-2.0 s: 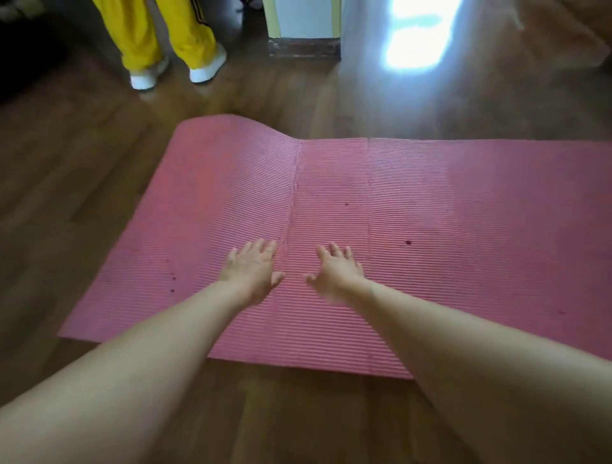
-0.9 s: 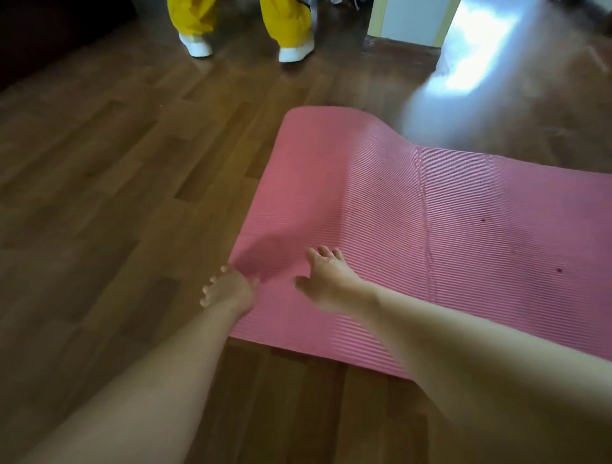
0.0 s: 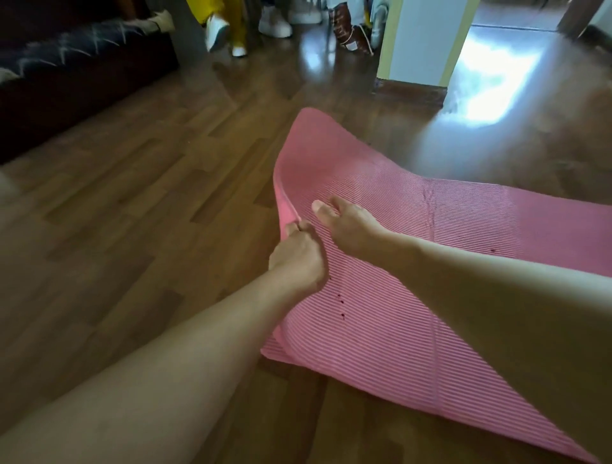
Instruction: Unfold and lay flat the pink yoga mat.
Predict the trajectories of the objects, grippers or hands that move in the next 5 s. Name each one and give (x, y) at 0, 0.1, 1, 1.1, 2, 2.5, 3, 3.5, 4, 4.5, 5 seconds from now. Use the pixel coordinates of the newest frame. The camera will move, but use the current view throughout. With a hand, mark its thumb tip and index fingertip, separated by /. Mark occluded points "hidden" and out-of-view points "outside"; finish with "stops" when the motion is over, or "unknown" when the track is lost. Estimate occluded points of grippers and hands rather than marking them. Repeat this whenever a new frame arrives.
pink yoga mat: (435, 297) (441, 302) (486, 307) (480, 316) (399, 268) (386, 263) (349, 253) (328, 252) (293, 250) (302, 245) (379, 274)
left hand: (303, 253)/(297, 220) (339, 263)/(332, 215) (387, 268)/(379, 234) (382, 273)/(373, 238) (306, 311)/(315, 279) (278, 293)/(295, 265) (248, 260)/(256, 237) (232, 275)/(242, 248) (233, 247)/(248, 224) (251, 261)/(261, 240) (308, 260)/(309, 232)
right hand: (313, 200)/(326, 198) (328, 184)/(337, 195) (419, 266)/(423, 242) (413, 271)/(417, 245) (317, 318)/(334, 280) (312, 296)/(324, 264) (278, 246)/(286, 223) (281, 239)/(282, 210) (248, 263)/(258, 230) (266, 275)/(280, 244) (335, 267)/(355, 237)

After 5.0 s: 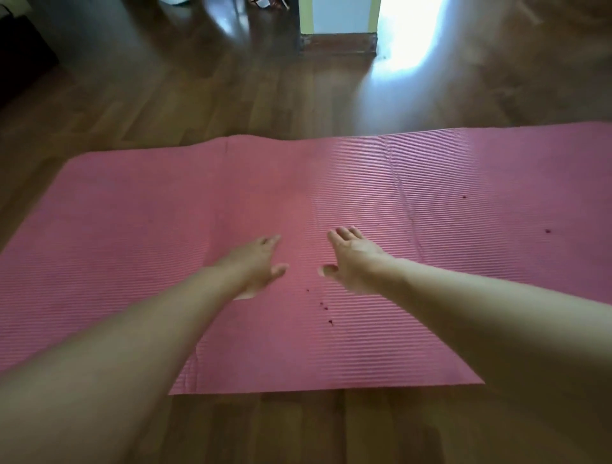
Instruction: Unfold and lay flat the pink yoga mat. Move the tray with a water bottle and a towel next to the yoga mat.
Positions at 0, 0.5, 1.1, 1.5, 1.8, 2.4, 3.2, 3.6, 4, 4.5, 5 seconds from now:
left hand: (285, 264)/(277, 231) (433, 254)/(411, 218) (462, 302)/(438, 263) (451, 284)/(432, 248) (450, 278)/(430, 243) (472, 264)/(447, 232) (479, 220)/(450, 199) (503, 153)/(469, 139) outside unknown
right hand: (318, 264)/(329, 223) (460, 255)/(460, 213) (496, 317)/(486, 272) (480, 298)/(476, 251) (477, 286)/(475, 246) (483, 270)/(484, 235) (503, 231)/(506, 207) (524, 155)/(519, 153) outside unknown

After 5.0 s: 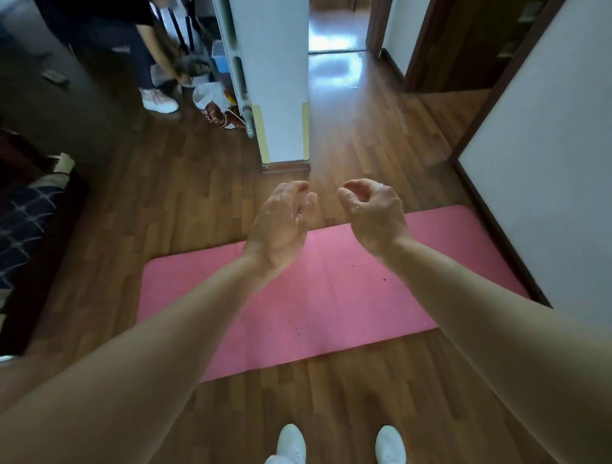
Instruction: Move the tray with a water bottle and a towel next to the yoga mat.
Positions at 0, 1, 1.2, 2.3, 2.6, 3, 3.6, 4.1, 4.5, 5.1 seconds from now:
left hand: (311, 192)/(305, 181) (210, 171)/(240, 174) (199, 285)/(250, 265) unknown
right hand: (339, 184)/(341, 181) (275, 196)/(300, 201) (288, 364)/(291, 353) unknown

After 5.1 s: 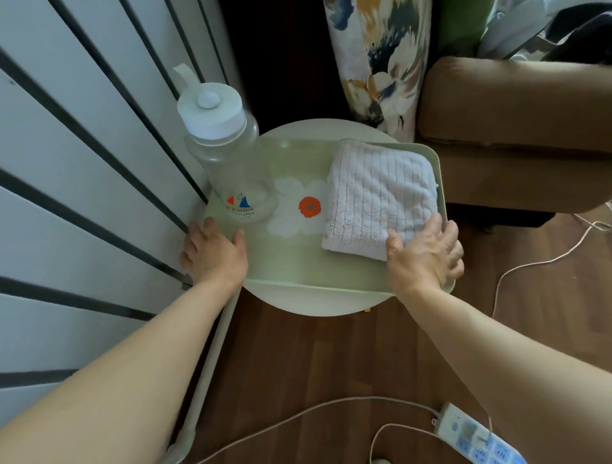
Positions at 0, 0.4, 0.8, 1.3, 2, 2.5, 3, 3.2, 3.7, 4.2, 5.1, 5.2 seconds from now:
green tray: (311, 218) (318, 218) (323, 223) (334, 245) (373, 292) hidden hidden hidden hidden hidden hidden hidden
clear water bottle with white lid: (228, 158) (227, 157) (229, 166) (230, 191) (130, 158) hidden hidden hidden hidden hidden hidden hidden
folded striped towel: (380, 199) (380, 199) (387, 203) (407, 219) (526, 238) hidden hidden hidden hidden hidden hidden hidden
left hand: (236, 230)/(205, 217) (226, 226)/(205, 209) (228, 229)/(201, 223) (284, 258)/(226, 249) (266, 283)/(133, 274) unknown
right hand: (398, 231)/(437, 214) (393, 231)/(448, 216) (397, 222)/(455, 209) (420, 240)/(484, 224) (552, 279)/outside unknown

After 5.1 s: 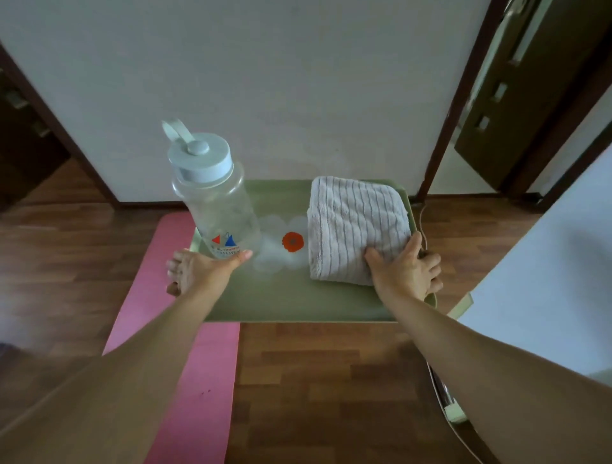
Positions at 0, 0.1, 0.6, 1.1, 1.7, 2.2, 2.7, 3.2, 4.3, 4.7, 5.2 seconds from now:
green tray: (301, 252) (298, 239) (284, 200) (285, 213) (287, 269) (284, 288) (283, 290) (282, 288) (287, 285) stops
clear water bottle with white lid: (214, 196) (216, 188) (229, 164) (242, 187) (256, 249) (257, 270) (255, 274) (255, 272) (264, 269) stops
folded striped towel: (358, 229) (350, 217) (322, 188) (313, 202) (309, 260) (305, 281) (301, 282) stops
left hand: (250, 250)/(170, 253) (249, 239)/(177, 244) (252, 198)/(199, 203) (260, 214)/(219, 217) (269, 268)/(238, 270) (267, 287)/(240, 288) (265, 291)/(239, 293) (264, 291)/(242, 288) (274, 291)/(257, 280) (271, 293)/(257, 280) (271, 299)/(258, 280)
right hand: (367, 248)/(416, 233) (359, 233)/(405, 218) (328, 197)/(362, 188) (318, 211)/(342, 203) (312, 267)/(331, 261) (308, 286)/(325, 281) (305, 287)/(320, 282) (305, 286)/(317, 279) (308, 285)/(323, 282) (302, 295)/(315, 286) (298, 307)/(310, 285)

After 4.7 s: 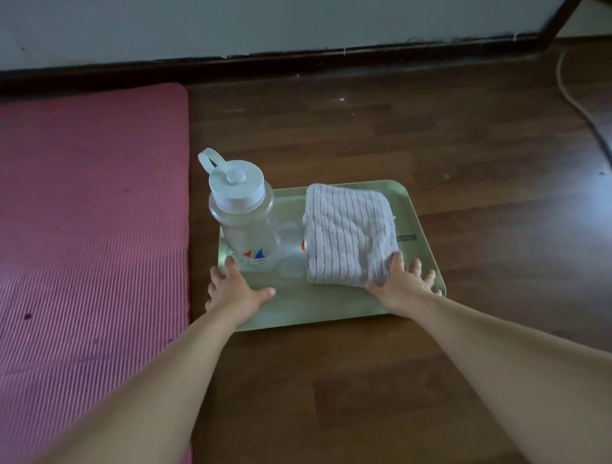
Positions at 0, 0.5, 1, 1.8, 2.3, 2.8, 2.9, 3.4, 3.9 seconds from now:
green tray: (311, 256) (316, 252) (304, 206) (310, 166) (301, 172) (295, 178) (294, 177) (283, 151) (268, 128)
clear water bottle with white lid: (245, 215) (244, 212) (236, 165) (243, 131) (233, 135) (228, 142) (227, 141) (220, 118) (208, 92)
folded striped towel: (349, 234) (348, 230) (333, 189) (327, 157) (324, 163) (320, 167) (318, 164) (304, 138) (288, 117)
left hand: (273, 285)/(225, 252) (275, 301)/(228, 250) (273, 255)/(233, 220) (294, 209)/(279, 179) (299, 229)/(301, 184) (272, 239)/(290, 194) (272, 238)/(291, 191) (272, 210)/(281, 162) (252, 181)/(264, 144)
right hand: (368, 280)/(396, 249) (362, 315)/(380, 247) (344, 259)/(362, 203) (343, 221)/(341, 178) (328, 215)/(327, 181) (334, 220)/(327, 185) (334, 214)/(324, 181) (305, 188)/(312, 158) (287, 173)/(295, 146)

